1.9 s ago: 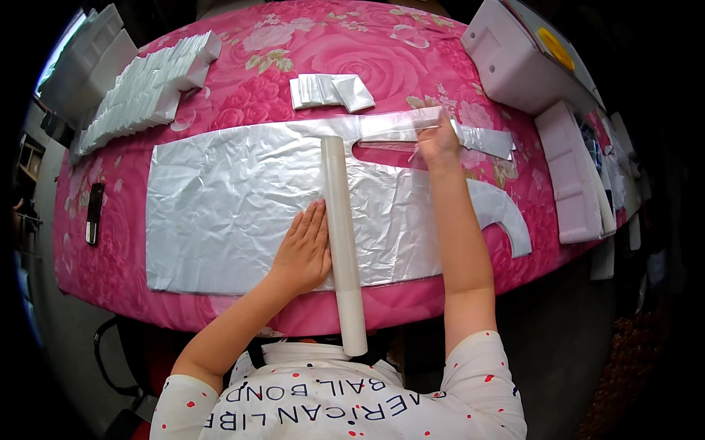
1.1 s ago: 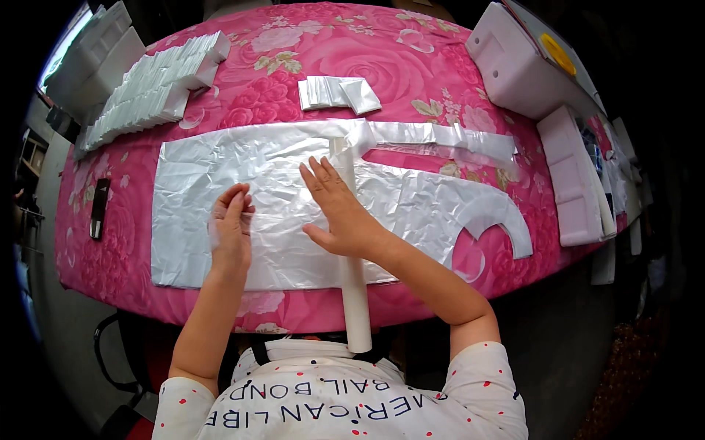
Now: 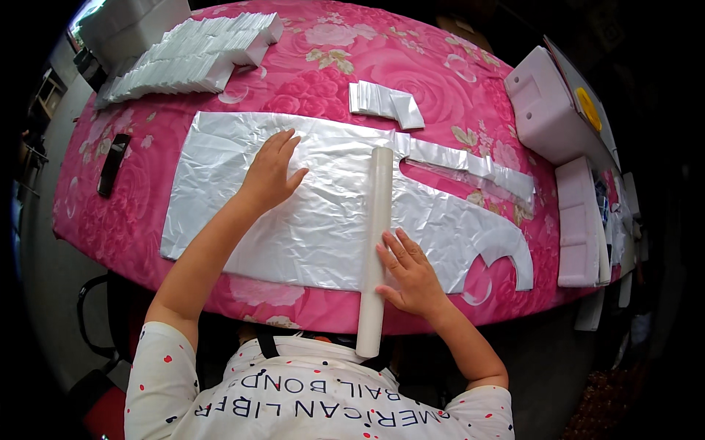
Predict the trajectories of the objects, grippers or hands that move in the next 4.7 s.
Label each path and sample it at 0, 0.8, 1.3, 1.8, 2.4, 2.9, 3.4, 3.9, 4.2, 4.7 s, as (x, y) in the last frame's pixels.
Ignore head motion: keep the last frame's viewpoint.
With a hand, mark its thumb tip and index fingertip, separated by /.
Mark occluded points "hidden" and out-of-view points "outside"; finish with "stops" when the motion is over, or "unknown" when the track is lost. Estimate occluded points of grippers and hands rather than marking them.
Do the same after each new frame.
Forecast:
white plastic tube: (377, 251) (362, 243) (301, 237) (245, 228) (192, 212) (212, 214) (244, 212) (281, 233) (272, 281) (269, 285)
thin white plastic apron: (295, 200) (281, 198) (236, 200) (212, 192) (190, 185) (205, 183) (239, 183) (292, 201) (288, 254) (287, 255)
left hand: (301, 170)/(297, 138) (275, 223)/(269, 188) (195, 263)/(187, 233) (182, 285)/(172, 254) (196, 298)/(169, 267) (216, 319)/(229, 294) (253, 328)/(257, 311) (255, 284)/(266, 290) (245, 320)/(260, 329) (241, 323)/(261, 329)
right hand: (376, 288)/(379, 245) (339, 288)/(338, 243) (302, 274)/(289, 241) (212, 275)/(192, 236) (165, 225)/(157, 196) (181, 189)/(204, 166) (210, 235)/(218, 199) (255, 231)/(270, 211) (358, 167)/(362, 159) (326, 190)/(323, 193)

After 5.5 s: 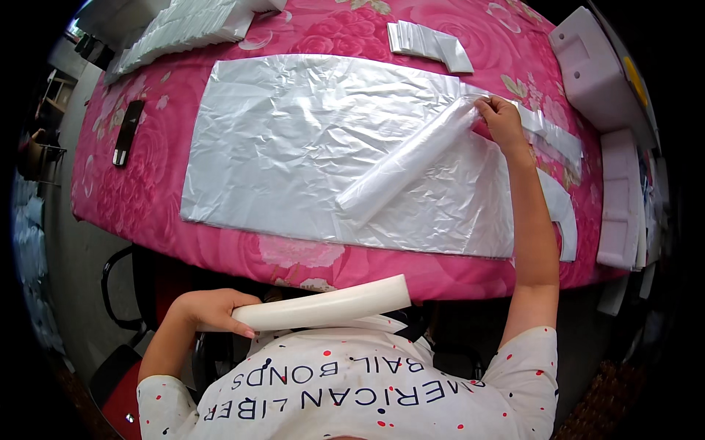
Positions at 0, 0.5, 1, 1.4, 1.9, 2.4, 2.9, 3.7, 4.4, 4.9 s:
white plastic tube: (322, 309) (361, 178) (355, 174) (450, 110) (373, 191) (351, 93) (352, 104) stops
thin white plastic apron: (410, 159) (389, 139) (370, 140) (365, 157) (363, 170) (359, 183) (359, 198) (361, 188) (366, 156) (369, 174)
left hand: (256, 339)/(264, 321) (342, 252)/(359, 201) (359, 284)/(363, 223) (368, 288)/(370, 227) (369, 297)/(372, 247) (351, 293)/(369, 265) (351, 283)/(355, 271) (340, 195)/(348, 165) (362, 200)/(361, 156) (348, 212)/(366, 191)
right hand: (476, 101)/(474, 103) (415, 98)/(417, 104) (389, 169)/(395, 137) (465, 138)/(470, 107) (410, 203)/(393, 176) (380, 103)/(366, 75) (379, 228)/(358, 208) (381, 193)/(375, 186) (375, 184)/(366, 152) (391, 192)/(373, 181)

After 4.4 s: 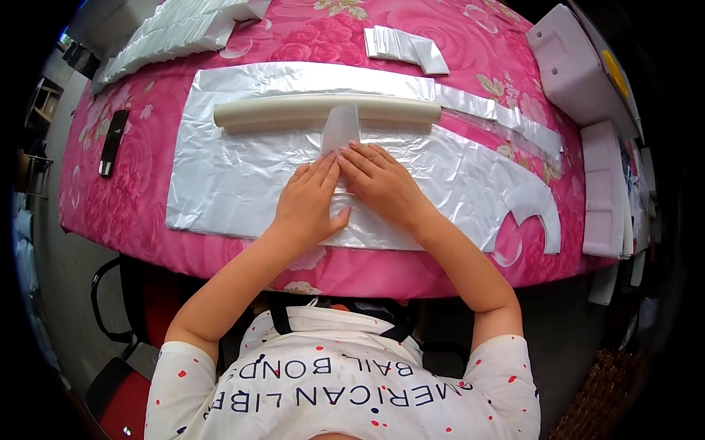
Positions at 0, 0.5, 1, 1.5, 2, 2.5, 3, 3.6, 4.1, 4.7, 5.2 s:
white plastic tube: (328, 109) (328, 109) (328, 109) (328, 109) (328, 109) (328, 109) (328, 109) (328, 109) (309, 177) (375, 191) (391, 194)
thin white plastic apron: (342, 159) (345, 176) (339, 172) (340, 174) (339, 169) (281, 222) (292, 264) (435, 57) stops
left hand: (341, 204)/(338, 160) (328, 216)/(344, 195) (325, 194)/(316, 162) (369, 198)/(348, 138) (347, 209)/(314, 145) (274, 298)/(285, 291) (277, 289)/(277, 275) (278, 292)/(279, 276) (337, 217)/(325, 166) (386, 245)/(382, 179) (396, 248)/(405, 191)
right hand: (353, 187)/(343, 156) (370, 194)/(351, 185) (354, 179)/(358, 187) (354, 172)/(363, 186) (368, 181)/(378, 171) (256, 237)/(258, 196) (310, 260)/(307, 250) (424, 60)/(443, 54) (363, 234)/(359, 195) (543, 232)/(558, 228) (441, 185)/(454, 158)

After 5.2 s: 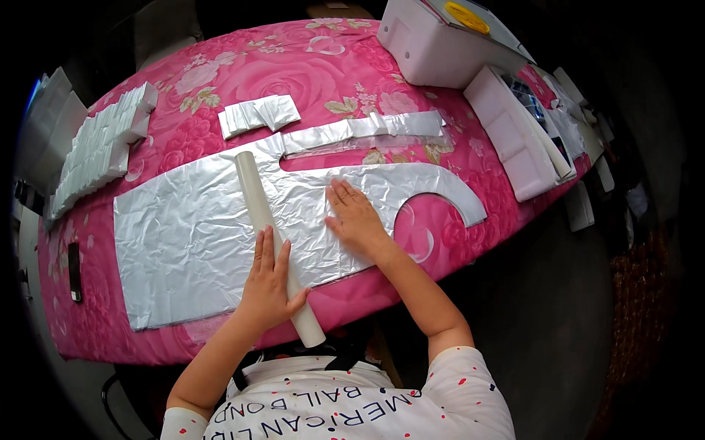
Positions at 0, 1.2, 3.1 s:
white plastic tube: (274, 249) (280, 247) (293, 248)
thin white plastic apron: (281, 220) (296, 223) (262, 227)
left hand: (303, 291)/(285, 241) (309, 289)/(296, 242) (283, 266)/(275, 229)
right hand: (328, 219)/(330, 189) (401, 201)/(409, 190) (292, 121)/(283, 125)

